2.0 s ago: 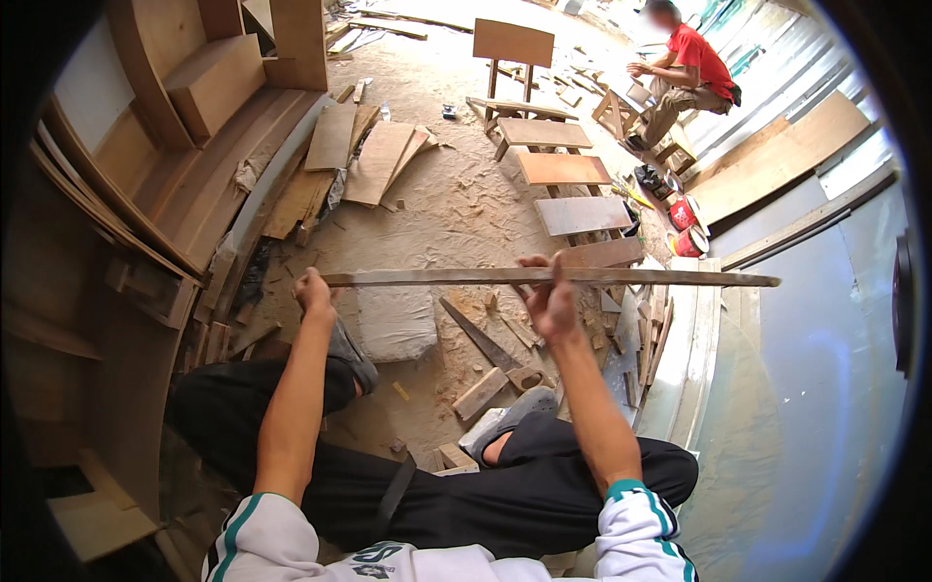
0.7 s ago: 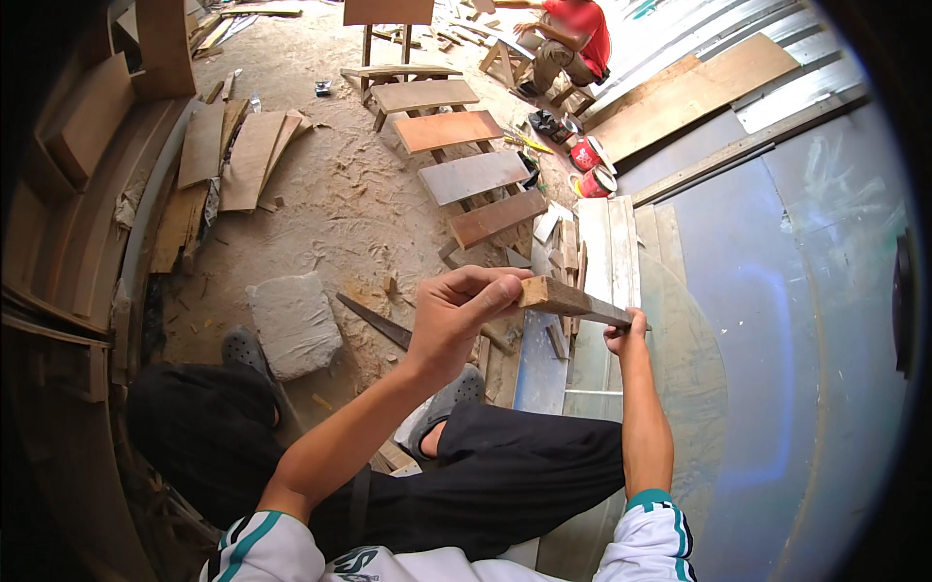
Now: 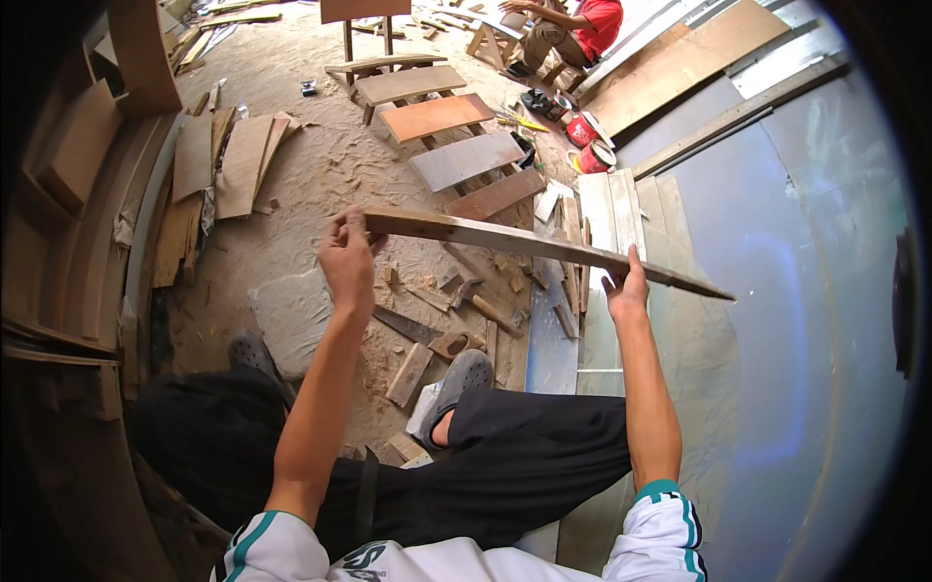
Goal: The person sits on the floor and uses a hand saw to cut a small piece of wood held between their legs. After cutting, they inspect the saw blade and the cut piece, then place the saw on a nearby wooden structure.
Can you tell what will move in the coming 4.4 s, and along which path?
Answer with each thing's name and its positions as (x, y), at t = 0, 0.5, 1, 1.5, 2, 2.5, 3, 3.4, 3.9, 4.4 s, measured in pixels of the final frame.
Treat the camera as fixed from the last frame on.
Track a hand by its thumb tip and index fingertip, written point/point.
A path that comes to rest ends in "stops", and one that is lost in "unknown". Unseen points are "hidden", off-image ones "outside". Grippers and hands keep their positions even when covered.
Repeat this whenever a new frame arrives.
long wooden slat with pointed end: (561, 249) (554, 240) (558, 243) (566, 248) (579, 253) (545, 258) (515, 294) (480, 325) (437, 324) (408, 310)
left hand: (354, 210)/(360, 211) (334, 216)/(331, 226) (328, 224)/(333, 230) (314, 236)/(316, 239) (323, 254)/(332, 259) (320, 244)/(318, 245) (333, 243)/(342, 247) (325, 267)/(334, 271) (303, 290)/(304, 291) (276, 284)/(273, 284)
right hand: (629, 245)/(619, 257) (614, 232)/(615, 243) (611, 234)/(613, 243) (605, 247)/(602, 234) (613, 258)/(600, 231) (622, 241)/(594, 247) (571, 300)/(568, 328) (481, 340)/(494, 314) (429, 337)/(446, 328) (398, 324)/(414, 322)

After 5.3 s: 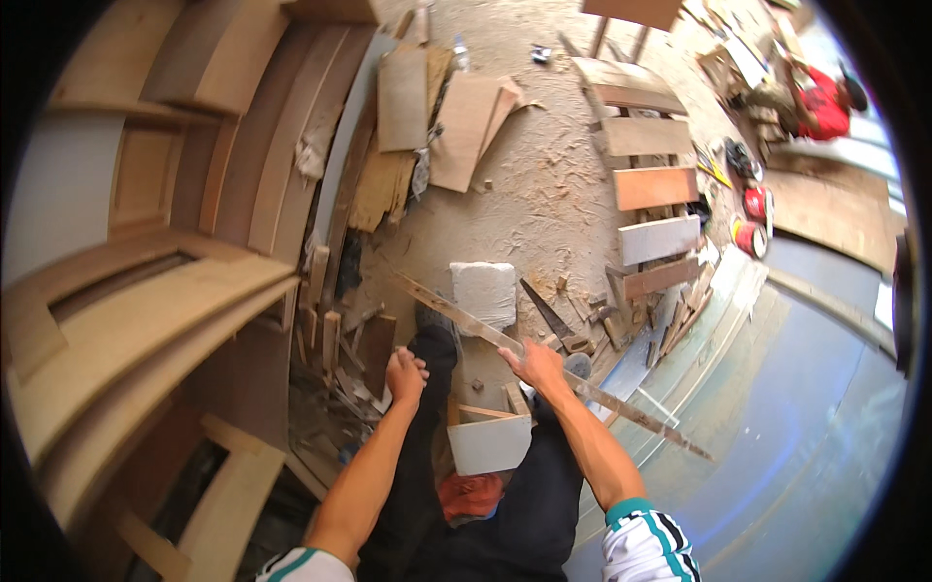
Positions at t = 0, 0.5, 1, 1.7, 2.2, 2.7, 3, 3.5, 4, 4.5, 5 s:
long wooden slat with pointed end: (550, 371) (553, 366) (578, 391) (534, 373) (543, 337) (547, 344) (567, 225) stops
thin dark wooden strip: hidden hidden hidden (575, 376) (575, 376) (575, 376) (575, 376) (572, 376) (598, 386) (549, 355) (592, 209)
left hand: (404, 349)/(415, 356) (395, 333)/(400, 366) (522, 334)/(514, 351) (568, 333)/(555, 323) (549, 300)/(556, 286) (566, 316)/(578, 294) (585, 322)/(605, 312) (577, 316)/(597, 314) (595, 328)/(588, 317) (500, 264)/(489, 271) (504, 132)/(496, 155)
right hand: (502, 353)/(527, 349) (502, 335)/(518, 339) (551, 357)/(549, 364) (543, 338)/(543, 342) (544, 319)/(549, 315) (554, 337)/(554, 338) (576, 352)/(572, 354) (576, 357)/(582, 361) (599, 377)/(603, 374) (533, 312)/(540, 305) (619, 226)/(623, 222)

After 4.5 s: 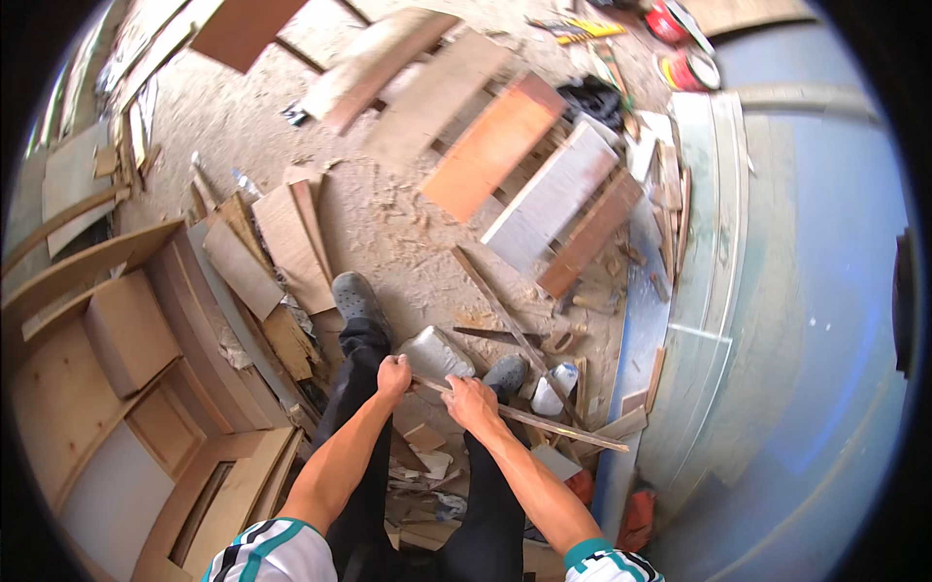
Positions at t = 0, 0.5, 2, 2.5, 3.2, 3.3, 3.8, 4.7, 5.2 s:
thin dark wooden strip: (502, 410) (414, 275) (395, 88) (416, 80) (426, 79) (423, 77) (431, 74) (415, 77) (422, 75)
left hand: (406, 353)/(407, 360) (309, 246)/(328, 263) (392, 143)/(396, 127) (398, 144)/(402, 131) (401, 137)/(406, 138) (399, 137)/(404, 137) stops
right hand: (448, 395)/(455, 380) (436, 293)/(450, 270) (376, 91)/(378, 77) (393, 92)/(393, 79) (395, 95)/(404, 84) (393, 96)/(404, 85) (393, 101)/(404, 93) (360, 117)/(380, 100) (378, 110)/(392, 97)

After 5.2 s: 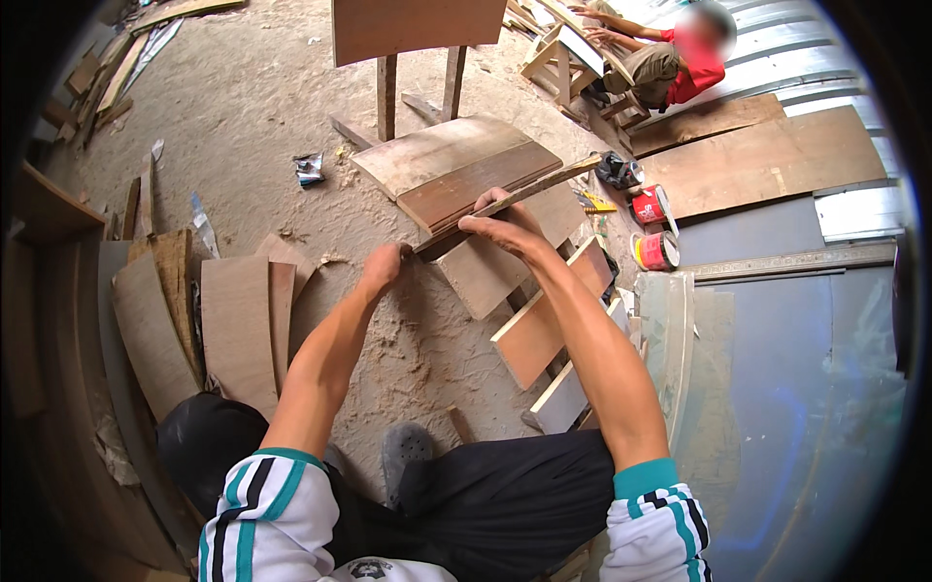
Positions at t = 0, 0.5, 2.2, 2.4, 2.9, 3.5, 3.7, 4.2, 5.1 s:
left hand: (404, 259)/(409, 254) (408, 258)/(408, 258) (403, 257)/(407, 258) (402, 258)/(405, 259) (410, 257)/(409, 256) (404, 258)/(406, 257) (408, 257)/(405, 256) (400, 261)/(403, 258) (380, 267)/(382, 247)

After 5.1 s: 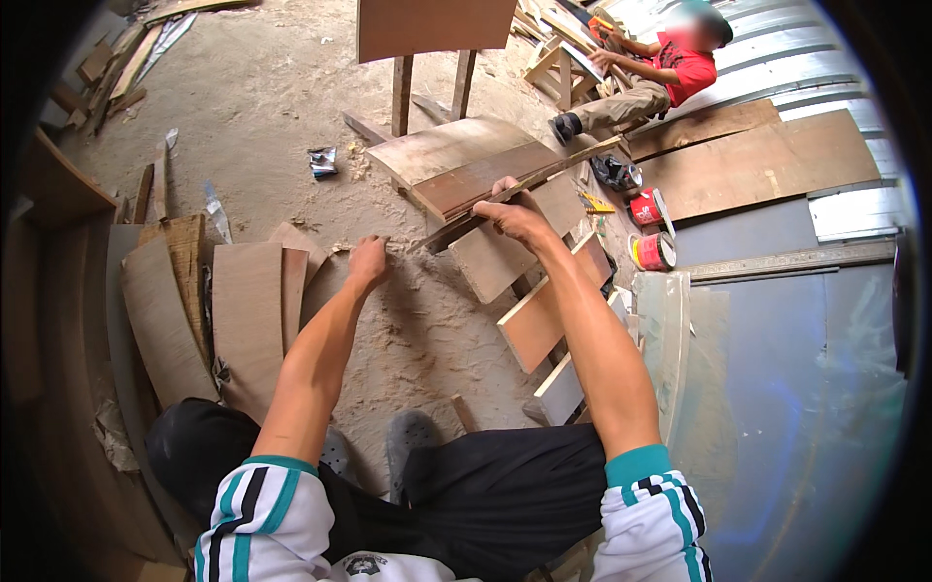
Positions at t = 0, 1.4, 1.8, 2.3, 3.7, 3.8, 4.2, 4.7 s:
thin dark wooden strip: (510, 192) (518, 375) (522, 362) (518, 367) (565, 319) stops
left hand: (385, 257)/(388, 238) (504, 367)/(487, 363) (508, 362)/(491, 347) (503, 371)/(495, 362) (554, 329)/(542, 314) stops
right hand: (474, 207)/(497, 204) (543, 402)/(533, 401) (548, 390)/(549, 385) (541, 390)/(534, 381) (574, 333)/(582, 316) (577, 332)/(582, 316) (576, 333)/(582, 315) (576, 337)/(577, 306)

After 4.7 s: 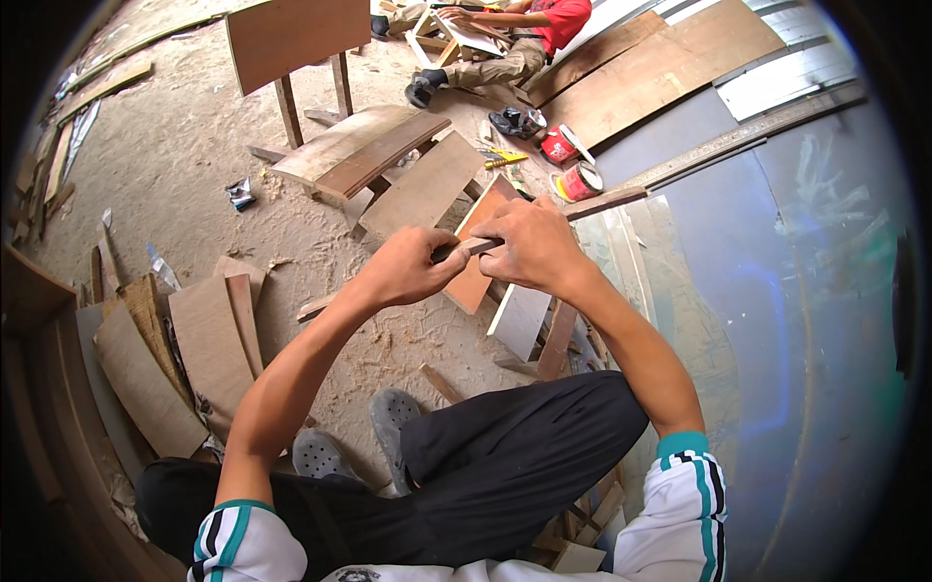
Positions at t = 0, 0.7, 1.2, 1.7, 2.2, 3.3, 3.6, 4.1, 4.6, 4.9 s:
thin dark wooden strip: (478, 244) (487, 255) (421, 215) (418, 204) (467, 206) (531, 262) (578, 322) (594, 344) (580, 329) (576, 316)
left hand: (463, 256)/(454, 256) (465, 262)/(465, 276) (411, 221)/(420, 234) (409, 206)/(423, 221) (458, 206)/(472, 226) (538, 250)/(538, 265) (575, 321)/(569, 334) (594, 344)/(581, 353) (578, 332)/(568, 343) (571, 321)/(561, 332)
right hand: (489, 256)/(482, 231) (500, 266)/(498, 248) (470, 241)/(464, 216) (465, 254)/(466, 246) (500, 240)/(504, 234) (580, 306)/(583, 306) (591, 364)/(591, 367) (592, 383)/(589, 383) (565, 385)/(561, 381) (592, 383)/(589, 384)

